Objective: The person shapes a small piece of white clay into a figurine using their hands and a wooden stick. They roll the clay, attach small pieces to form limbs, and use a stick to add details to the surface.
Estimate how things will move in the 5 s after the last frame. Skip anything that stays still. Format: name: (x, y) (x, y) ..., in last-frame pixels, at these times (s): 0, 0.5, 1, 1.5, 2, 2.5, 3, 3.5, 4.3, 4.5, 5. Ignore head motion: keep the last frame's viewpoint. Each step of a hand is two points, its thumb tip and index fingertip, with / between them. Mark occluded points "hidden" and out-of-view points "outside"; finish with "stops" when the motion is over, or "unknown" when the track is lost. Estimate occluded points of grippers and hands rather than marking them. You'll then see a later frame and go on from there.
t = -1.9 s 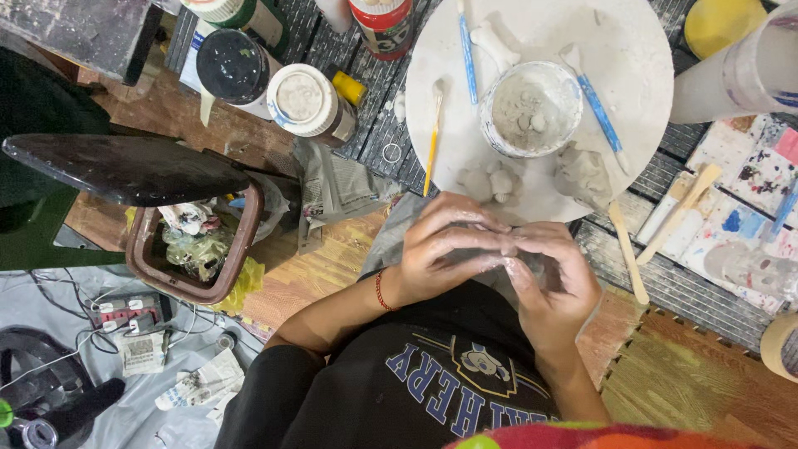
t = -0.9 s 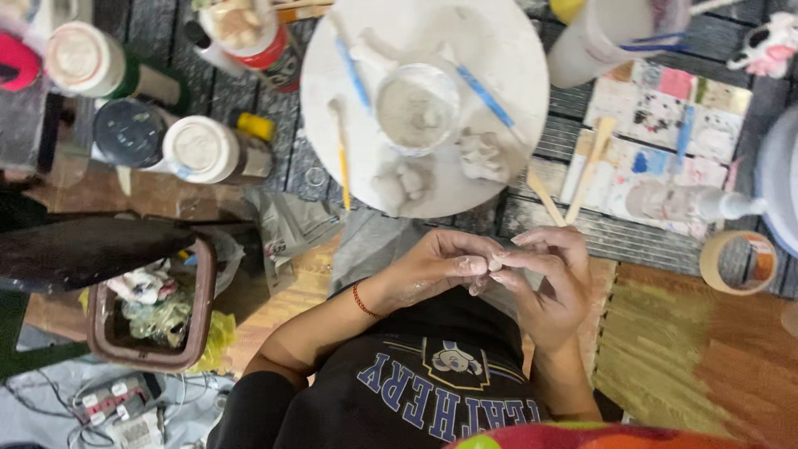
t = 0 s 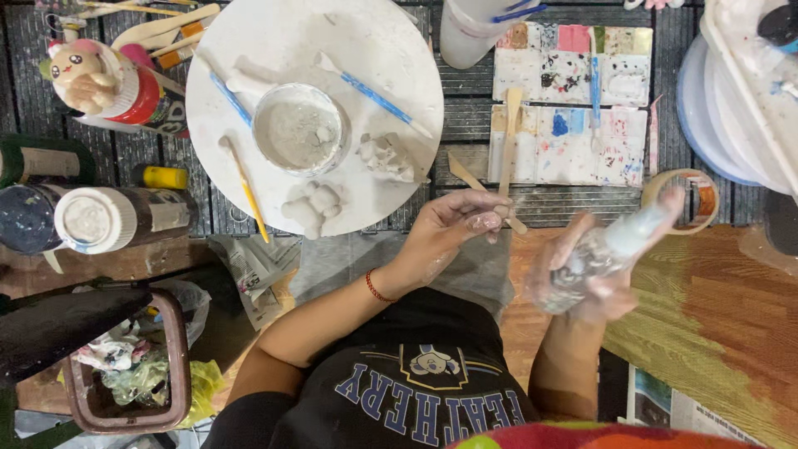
small clay ball: (501, 212) (505, 219) (505, 218) (506, 228) (499, 244) (476, 254) (383, 218) (375, 224) (387, 263) (391, 255) (413, 240)
clay figurine: (312, 207) (312, 207) (312, 207) (312, 207) (312, 207) (312, 207) (312, 207) (319, 218) (351, 240) (355, 240) (366, 254)
clear spray bottle: (601, 256) (579, 288) (590, 306) (626, 158) (599, 163) stops
left hand: (489, 220)/(503, 204) (493, 227)/(505, 210) (492, 226)/(507, 211) (491, 235)/(511, 223) (481, 249)/(494, 228) (437, 273)/(444, 230) (329, 238)/(285, 207) (331, 240)/(289, 210) (348, 264)/(339, 210) (346, 262)/(344, 211) (368, 280)/(358, 235)
right hand: (561, 233)/(649, 206) (551, 274)/(594, 262) (558, 295)/(614, 292) (606, 152)/(711, 153) (484, 272)/(502, 234) (470, 255)/(482, 243) (377, 218)/(378, 199) (365, 225)/(366, 207) (383, 264)/(396, 243) (388, 264)/(404, 241) (410, 246)/(425, 230)

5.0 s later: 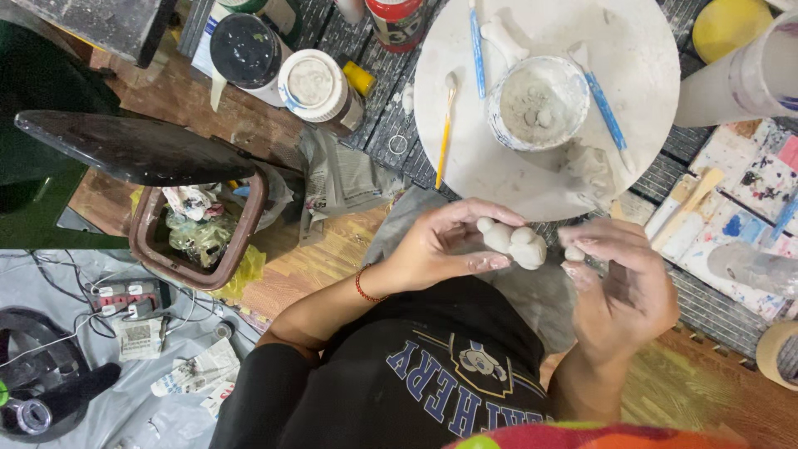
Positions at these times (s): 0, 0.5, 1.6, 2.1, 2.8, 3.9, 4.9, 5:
small clay ball: (574, 253) (560, 276) (565, 276) (555, 276) (558, 284) (555, 256) (540, 227) (538, 227)
clay figurine: (512, 242) (518, 244) (521, 252) (521, 260) (527, 264) (525, 240) (513, 226) (513, 226)
left hand: (498, 266)/(514, 221) (508, 267)/(521, 225) (516, 277)/(535, 230) (518, 284)/(536, 241) (520, 287)/(542, 243) (518, 265)/(536, 211) (513, 247)/(529, 208) (514, 246)/(531, 205)
right hand: (568, 257)/(592, 249) (559, 274)/(576, 269) (551, 283)/(579, 271) (538, 286)/(569, 271) (545, 298)/(573, 276) (583, 288)/(593, 246) (523, 265)/(553, 225) (521, 262)/(547, 223)

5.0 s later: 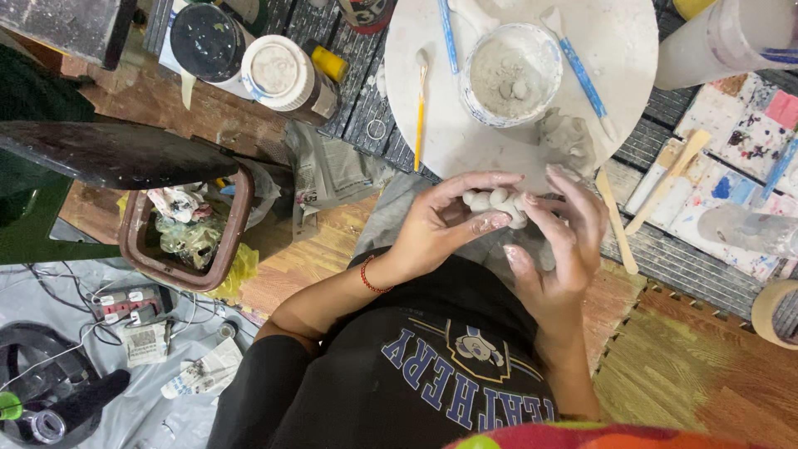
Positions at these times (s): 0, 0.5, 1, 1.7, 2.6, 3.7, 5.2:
clay figurine: (496, 203) (511, 230) (509, 211) (516, 167) (527, 168) (500, 156) (500, 156)
yellow-handled sculpting tool: (419, 117) (419, 117) (419, 117) (419, 117) (419, 117) (419, 117) (457, 187)
small oblong bit of clay: (421, 59) (421, 59) (421, 59) (421, 59) (421, 59) (421, 59) (441, 124)
left hand: (498, 223)/(513, 180) (504, 250)/(510, 210) (499, 248)/(502, 179) (435, 194)/(474, 162) (501, 206)/(521, 162) (431, 167)/(444, 141) (449, 143)/(450, 128)
right hand: (506, 239)/(529, 197) (504, 248)/(533, 208) (504, 232)/(531, 207) (518, 208)/(529, 191) (594, 161)/(617, 147) (465, 202)/(527, 148) (459, 217)/(478, 201)

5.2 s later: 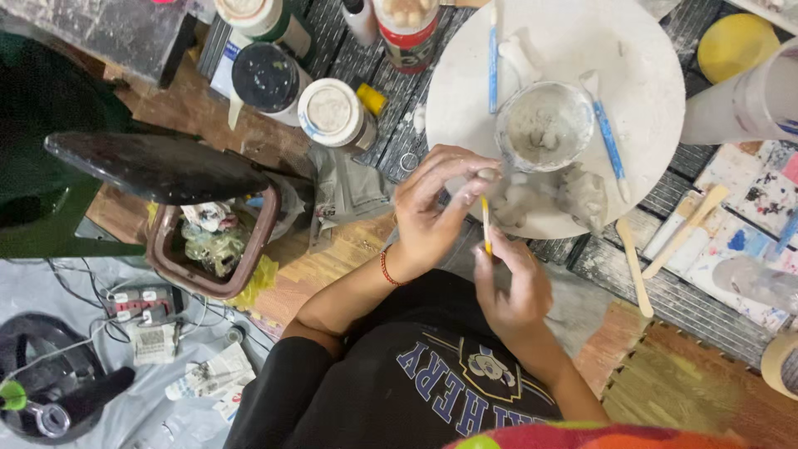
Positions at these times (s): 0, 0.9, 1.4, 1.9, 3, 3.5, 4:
yellow-handled sculpting tool: (486, 224) (636, 133) stops
small oblong bit of clay: (487, 175) (584, 246) (598, 269) (594, 282) hidden hidden (593, 286)
left hand: (482, 183)/(485, 169) (561, 240)/(578, 238) (566, 262)/(587, 259) (575, 278)/(594, 270) (568, 160)/(676, 163) (625, 199)/(729, 236) (594, 181)/(690, 195)
right hand: (482, 250)/(503, 237) (575, 253)/(598, 224) (573, 266)/(594, 261) (568, 280)/(600, 270) (524, 347)/(545, 273) (537, 343)/(559, 266) (552, 353)/(580, 268)

